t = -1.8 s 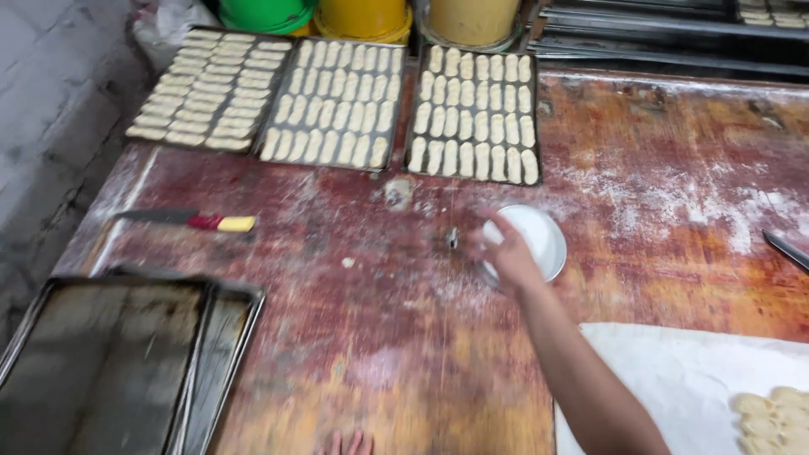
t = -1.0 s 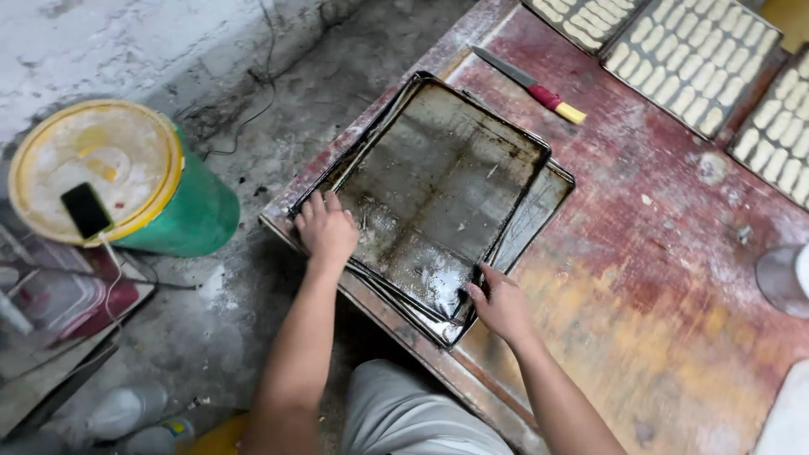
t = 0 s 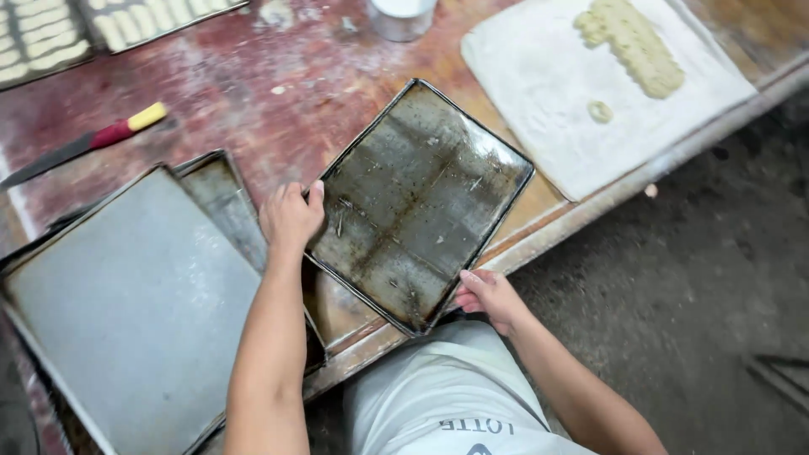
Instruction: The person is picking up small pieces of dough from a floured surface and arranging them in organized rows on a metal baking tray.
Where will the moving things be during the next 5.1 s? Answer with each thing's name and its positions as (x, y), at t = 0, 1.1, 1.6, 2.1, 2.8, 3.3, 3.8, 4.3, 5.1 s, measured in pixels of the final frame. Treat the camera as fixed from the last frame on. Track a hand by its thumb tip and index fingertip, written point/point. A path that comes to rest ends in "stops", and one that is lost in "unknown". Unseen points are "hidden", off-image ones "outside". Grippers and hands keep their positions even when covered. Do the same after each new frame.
small dough piece: (600, 111) (600, 111) (586, 123) (505, 207) (514, 200) (513, 204) (510, 207) (514, 206) (519, 206)
left hand: (318, 186)/(300, 194) (569, 170)/(562, 169) (498, 188)/(495, 190) (502, 219)/(488, 210) (512, 208)/(503, 200) (507, 210)/(505, 208) (508, 209)/(504, 206) (555, 221)/(518, 199) (620, 141)/(615, 132)
right hand: (462, 274)/(459, 279) (609, 130)/(606, 124) (590, 124)/(588, 119) (535, 190)/(525, 181) (520, 202)/(510, 197) (517, 201)/(517, 201) (515, 204)/(510, 204) (536, 226)/(519, 200) (651, 122)/(646, 116)

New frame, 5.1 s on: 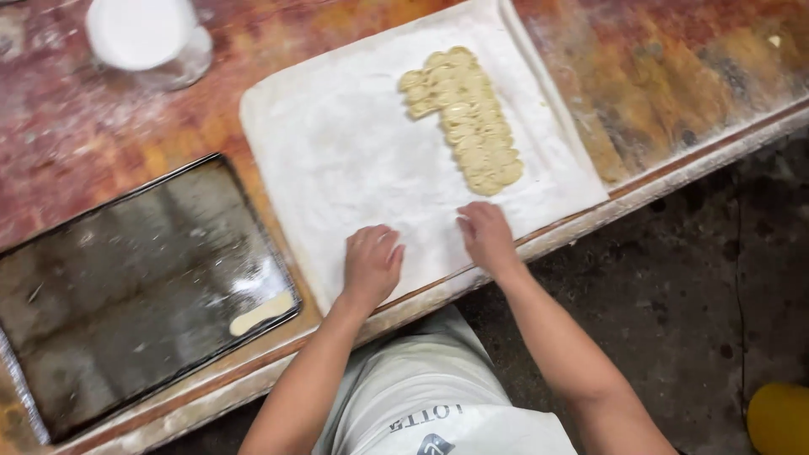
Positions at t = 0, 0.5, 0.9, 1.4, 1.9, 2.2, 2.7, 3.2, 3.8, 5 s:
small dough piece: hidden (482, 194) (419, 235) (267, 289) (264, 291) (251, 299) stops
small dough piece: hidden hidden hidden hidden hidden hidden hidden (481, 181) (323, 259) (251, 272)
left hand: (403, 247)/(399, 234) (480, 209)/(474, 211) (410, 239)/(410, 234) (252, 297)/(251, 284) (255, 300)/(253, 284) (261, 329)/(245, 295) (394, 240)/(389, 232) (476, 194)/(473, 193) (315, 251)/(317, 246) (237, 287)/(242, 268)
right hand: (459, 221)/(457, 211) (489, 213)/(486, 208) (422, 243)/(421, 230) (269, 285)/(267, 275) (265, 297)/(268, 285) (258, 331)/(257, 289) (448, 219)/(447, 203) (499, 191)/(493, 187) (384, 217)/(376, 207) (271, 270)/(267, 255)

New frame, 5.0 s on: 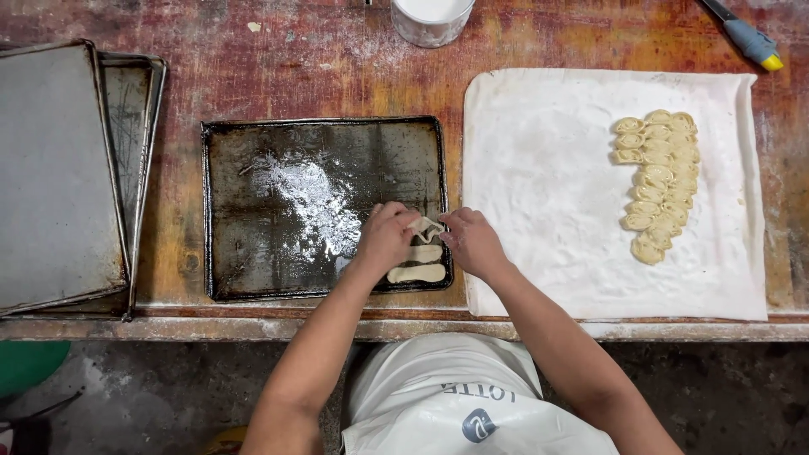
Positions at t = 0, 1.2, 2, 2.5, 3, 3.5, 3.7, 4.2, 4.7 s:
left hand: (412, 236)/(420, 221) (412, 233)/(417, 227) (409, 238)/(412, 230) (409, 240)/(414, 230) (414, 241)/(414, 238) (435, 267)/(419, 231) (430, 264)/(416, 230) (390, 240)/(381, 206) (426, 264)/(415, 233)
right hand: (444, 235)/(442, 220) (428, 227)/(431, 222) (426, 240)/(431, 225) (432, 237)/(431, 229) (431, 236)/(435, 239) (417, 267)/(424, 231) (418, 267)/(426, 232) (403, 274)/(415, 230) (416, 271)/(425, 232)

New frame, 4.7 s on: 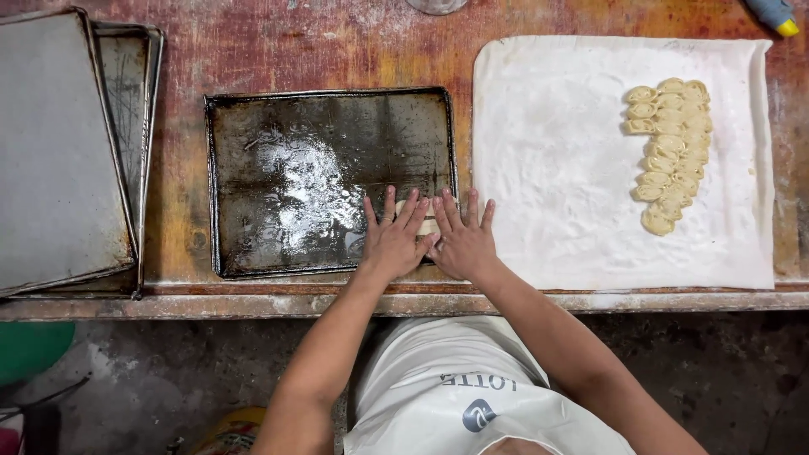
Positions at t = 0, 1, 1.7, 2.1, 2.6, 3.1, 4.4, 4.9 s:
small dough piece: hidden (653, 221) (452, 206) (424, 190) stops
small dough piece: hidden hidden hidden hidden hidden hidden (513, 159) (420, 171)
left hand: (439, 233)/(426, 203) (649, 232)/(645, 230) (452, 209)/(455, 193) (416, 196)/(418, 177) (427, 204)/(420, 172) (431, 217)/(417, 180) (520, 167)/(518, 155) (410, 179)/(413, 163)
right hand: (428, 241)/(436, 203) (671, 218)/(662, 211) (467, 205)/(464, 196) (428, 194)/(428, 180) (427, 212)/(427, 176) (422, 222)/(427, 183) (551, 147)/(544, 129) (434, 169)/(433, 156)

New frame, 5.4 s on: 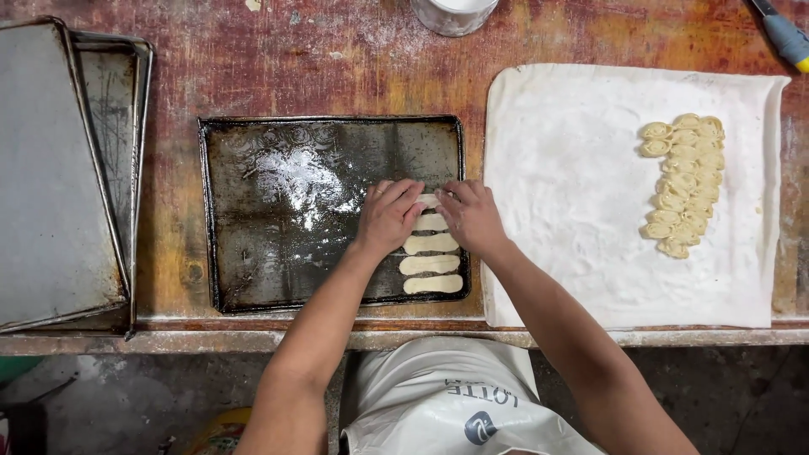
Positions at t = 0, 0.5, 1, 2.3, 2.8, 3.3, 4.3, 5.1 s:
small dough piece: (654, 148) (654, 148) (654, 148) (432, 183) stops
small dough piece: (655, 130) (655, 130) (655, 130) (655, 130) (655, 130) (655, 130) (657, 134) (463, 169)
left hand: (421, 206)/(425, 188) (441, 233)/(426, 197) (614, 177)/(620, 165) (424, 184)/(428, 177) (420, 184)/(416, 188) (441, 212)/(427, 180) (645, 139)/(646, 136) (459, 172)/(458, 152)
right hand: (440, 207)/(440, 199) (432, 238)/(440, 195) (658, 166)/(662, 150) (440, 178)/(438, 172) (442, 187)/(445, 187) (435, 219)/(439, 179) (670, 156)/(669, 147) (473, 174)/(468, 161)

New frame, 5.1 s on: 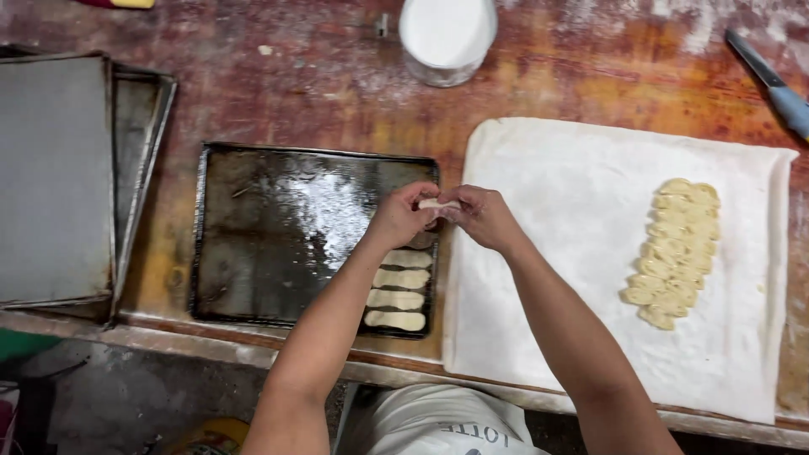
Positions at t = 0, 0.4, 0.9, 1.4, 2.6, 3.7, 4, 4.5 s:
small dough piece: (437, 205) (404, 201) stops
small dough piece: hidden hidden hidden hidden (621, 289) (511, 274) (537, 295) (473, 282)
small dough piece: hidden hidden hidden hidden (671, 303) (569, 316) (585, 295) (588, 307)
left hand: (436, 208)/(437, 189) (395, 204)/(398, 192) (396, 203)/(395, 200) (407, 233)/(399, 194) (603, 306)/(604, 304) (510, 277)/(512, 264) (526, 296)/(543, 291) (469, 281)/(474, 267)
right hand: (444, 210)/(441, 198) (419, 200)/(418, 191) (417, 206)/(420, 204) (406, 234)/(415, 196) (662, 310)/(659, 308) (567, 314)/(570, 308) (570, 318)/(573, 313) (476, 293)/(474, 280)

